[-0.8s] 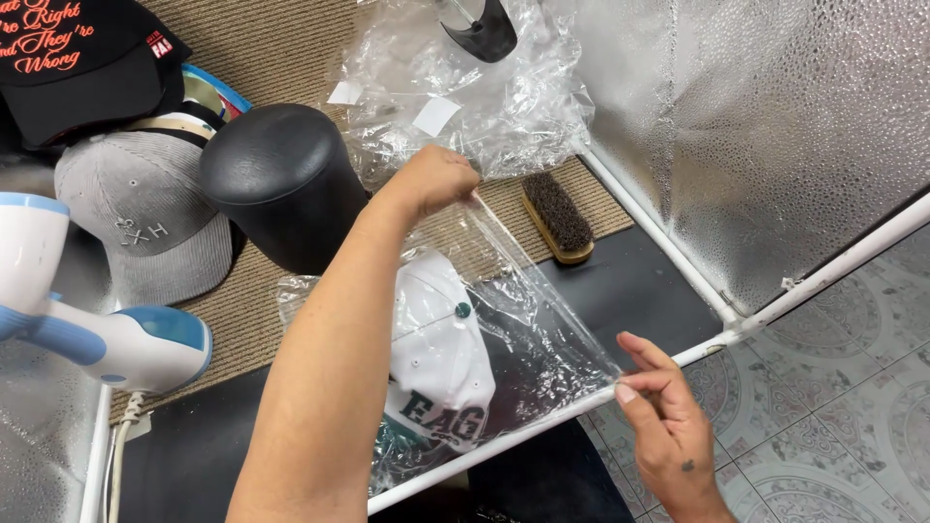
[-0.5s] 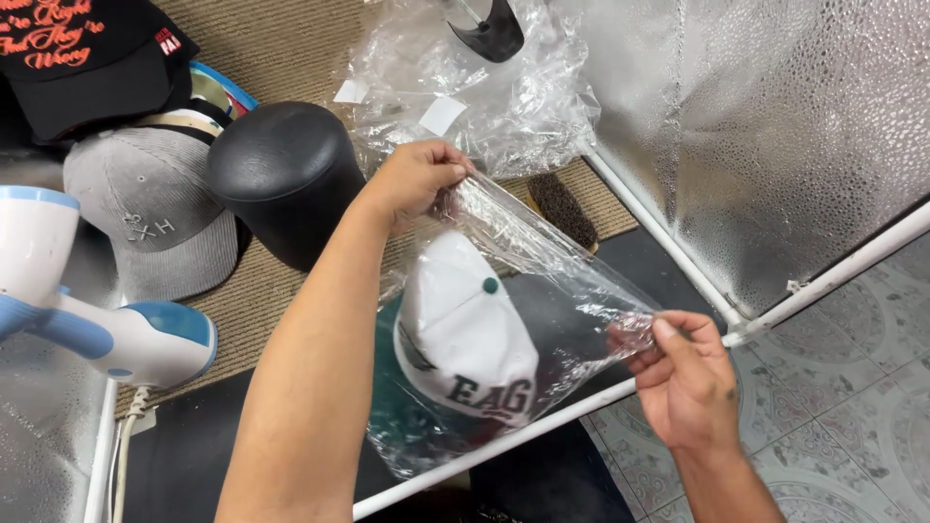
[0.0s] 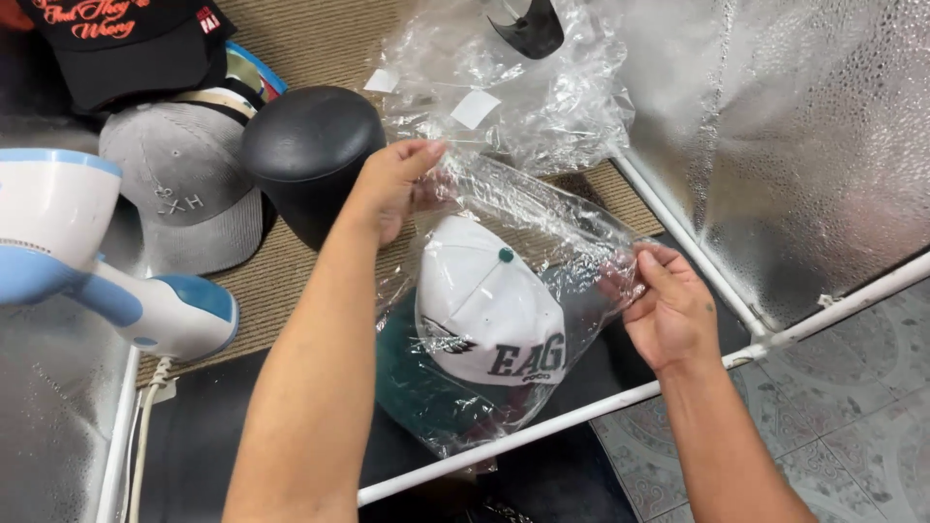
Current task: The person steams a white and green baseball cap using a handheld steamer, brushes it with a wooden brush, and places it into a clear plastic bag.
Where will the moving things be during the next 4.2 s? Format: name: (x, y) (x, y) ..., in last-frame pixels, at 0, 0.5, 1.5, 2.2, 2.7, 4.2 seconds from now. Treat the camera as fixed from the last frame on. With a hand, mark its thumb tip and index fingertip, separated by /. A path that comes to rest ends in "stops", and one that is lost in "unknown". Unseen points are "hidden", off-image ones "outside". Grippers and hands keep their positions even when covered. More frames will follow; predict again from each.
white and green baseball cap: (472, 327) (485, 316) (386, 301) (398, 393) (408, 408) (407, 354)
clear plastic bag: (494, 291) (492, 292) (368, 239) (388, 346) (413, 400) (409, 360)
left hand: (446, 151)/(445, 156) (414, 205)/(409, 220) (193, 249)/(217, 264) (237, 367)/(191, 343) (263, 421)/(294, 401) (391, 415)/(351, 414)
right hand: (649, 257)/(644, 251) (634, 197)/(622, 198) (528, 184)/(521, 153) (523, 264)/(524, 218) (536, 346)/(514, 319) (466, 380)/(485, 355)

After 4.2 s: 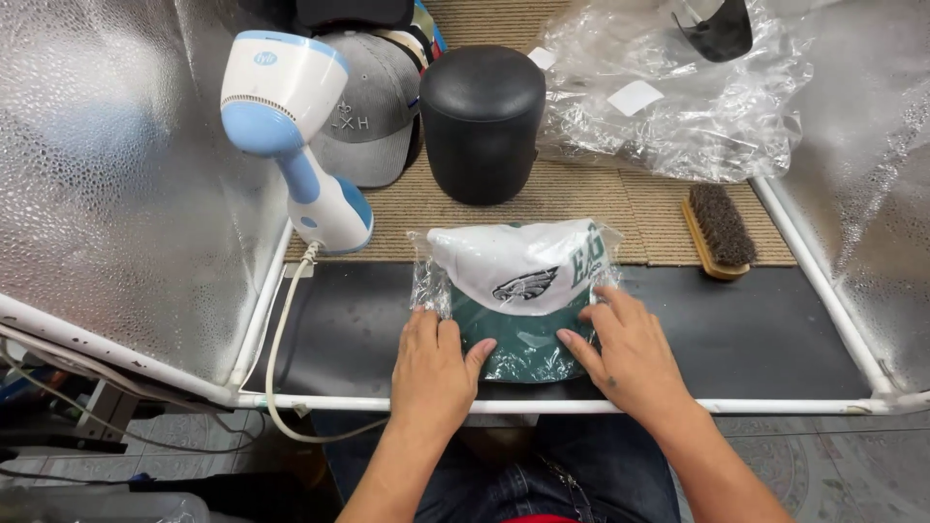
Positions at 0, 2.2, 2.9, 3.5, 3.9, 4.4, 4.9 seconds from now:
white and green baseball cap: (517, 295) (134, 519) outside outside hidden hidden hidden
clear plastic bag: (517, 301) (112, 522) outside outside hidden hidden hidden
left hand: (491, 342)/(452, 333) outside outside outside unknown

